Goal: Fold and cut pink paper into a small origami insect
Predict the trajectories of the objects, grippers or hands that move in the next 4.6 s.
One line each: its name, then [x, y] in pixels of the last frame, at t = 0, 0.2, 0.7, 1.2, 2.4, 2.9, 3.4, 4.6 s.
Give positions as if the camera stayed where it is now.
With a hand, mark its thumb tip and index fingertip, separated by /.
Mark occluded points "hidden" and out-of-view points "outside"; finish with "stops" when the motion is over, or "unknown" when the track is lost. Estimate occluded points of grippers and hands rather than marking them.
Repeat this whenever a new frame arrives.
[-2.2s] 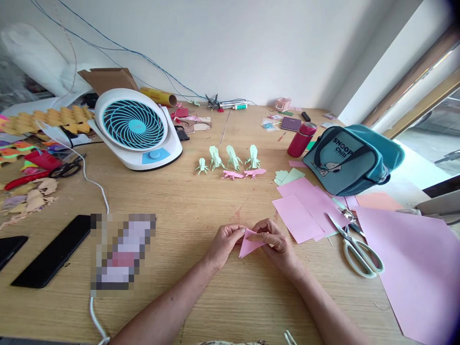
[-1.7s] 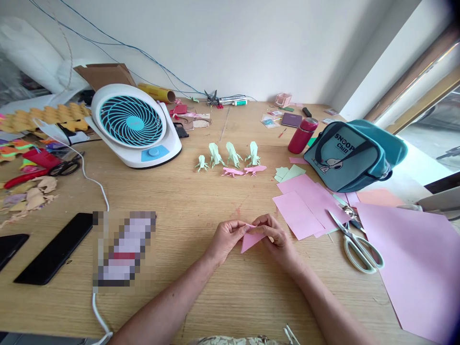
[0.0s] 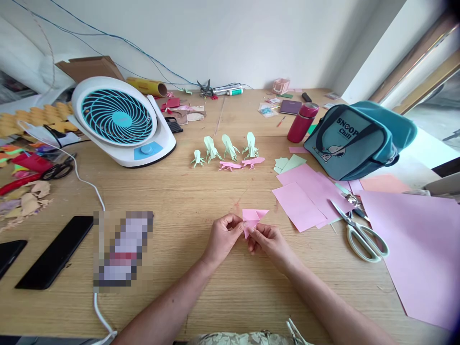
right hand: [248, 227]/[246, 240] [252, 223]/[251, 234] [252, 222]/[251, 230] [253, 222]/[250, 230] [244, 230]/[247, 242] [245, 231]/[245, 243] [244, 232]/[244, 242] [241, 236]/[245, 242]

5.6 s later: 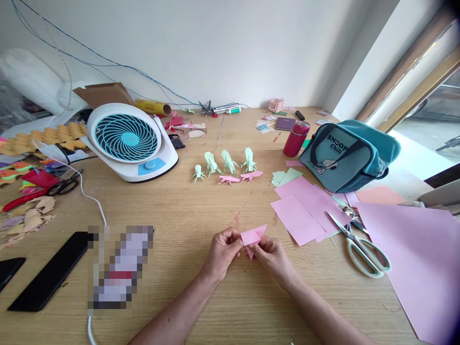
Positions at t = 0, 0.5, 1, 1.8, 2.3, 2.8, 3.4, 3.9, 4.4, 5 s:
folded pink paper triangle: [252, 239] [253, 238] [253, 238] [255, 236] [254, 237] [249, 227] [252, 232] [251, 233] stops
right hand: [246, 243]/[249, 256] [250, 239]/[251, 251] [251, 238]/[248, 248] [253, 236]/[250, 245] [252, 239]/[254, 248] [254, 236]/[258, 244] [253, 240]/[257, 246] [252, 241]/[261, 249] [251, 243]/[260, 251] [255, 238]/[257, 245]

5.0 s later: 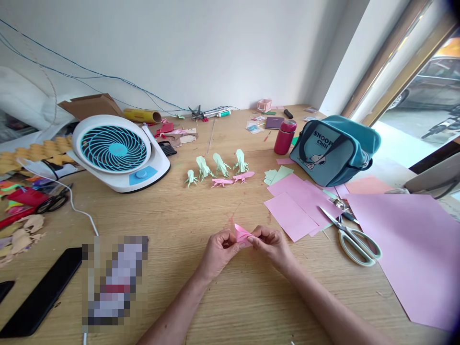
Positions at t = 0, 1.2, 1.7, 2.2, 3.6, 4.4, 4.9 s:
folded pink paper triangle: [242, 236] [242, 241] [242, 243] [243, 245] [243, 249] stops
right hand: [248, 238]/[252, 246] [247, 242]/[248, 247] [247, 242]/[250, 248] [246, 243]/[248, 248] [243, 245]/[245, 250] stops

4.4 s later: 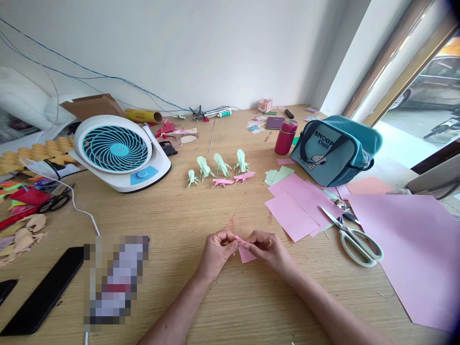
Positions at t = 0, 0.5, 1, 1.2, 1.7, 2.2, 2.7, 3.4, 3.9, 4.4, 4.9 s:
folded pink paper triangle: [244, 251] [244, 252] [244, 253] [248, 246] [252, 240] [255, 239] [257, 249] [243, 232] [242, 230] [239, 229] [242, 232]
left hand: [245, 241]/[238, 247] [243, 239]/[239, 246] [237, 232]/[233, 243] [243, 237]/[241, 246] [248, 244]/[241, 256] [249, 245]/[243, 254] [249, 249]/[243, 257] [244, 238]/[238, 248] [243, 236]/[241, 243] stops
right hand: [243, 244]/[246, 251] [242, 245]/[247, 252] [242, 245]/[249, 253] [247, 238]/[250, 246] [243, 246]/[251, 249] [246, 243]/[255, 248] [256, 232]/[261, 238] [244, 242]/[253, 249] [246, 239]/[253, 249] [246, 238]/[252, 247] [244, 243]/[254, 252]

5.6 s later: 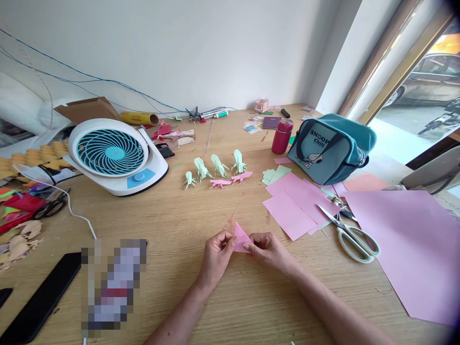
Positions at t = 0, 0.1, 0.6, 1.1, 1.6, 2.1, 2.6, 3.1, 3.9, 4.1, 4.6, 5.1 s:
folded pink paper triangle: [241, 239] [241, 240] [238, 249] [238, 247] [233, 241] [226, 239] [237, 243] [233, 242] [225, 241] [226, 241] [224, 237] [227, 241]
white-handled scissors: [349, 233] [349, 233] [349, 233] [349, 233] [349, 233] [344, 234] [342, 231] [322, 238] [243, 258] [248, 260] [249, 264] [250, 265]
left hand: [240, 236]/[236, 249] [239, 237]/[236, 248] [235, 234]/[232, 244] [237, 233]/[235, 243] [226, 228]/[225, 240] [221, 225]/[223, 221] [234, 235]/[234, 222] [229, 235]/[234, 226] [223, 231]/[223, 239] [225, 231]/[222, 240] [222, 228]/[219, 236] [226, 231]/[222, 240]
right hand: [241, 246]/[251, 257] [242, 245]/[251, 258] [240, 254]/[256, 263] [241, 250]/[256, 260] [239, 253]/[251, 266] [350, 234]/[353, 231] [347, 240]/[351, 237] [314, 248]/[312, 238] [247, 266]/[244, 276] [251, 269]/[247, 281] [249, 277]/[248, 284] [248, 278]/[248, 282]

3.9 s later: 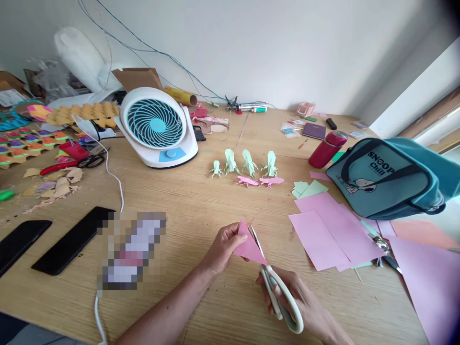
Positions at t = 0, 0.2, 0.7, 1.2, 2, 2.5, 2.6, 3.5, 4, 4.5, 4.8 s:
folded pink paper triangle: [248, 246] [249, 247] [246, 242] [249, 247] [249, 248] [253, 255] [253, 256] [254, 258] stops
left hand: [248, 236]/[245, 244] [249, 236]/[244, 244] [246, 231]/[240, 238] [249, 236]/[242, 243] [250, 237]/[240, 244] [256, 243]/[248, 251] [257, 244]/[251, 253] [258, 246]/[253, 255] stops
right hand: [271, 285]/[258, 290] [275, 291]/[262, 297] [270, 297]/[262, 301] [266, 296]/[262, 298] [264, 292]/[266, 303] [265, 293]/[263, 299] [265, 292]/[263, 298] [263, 288]/[263, 298] stops

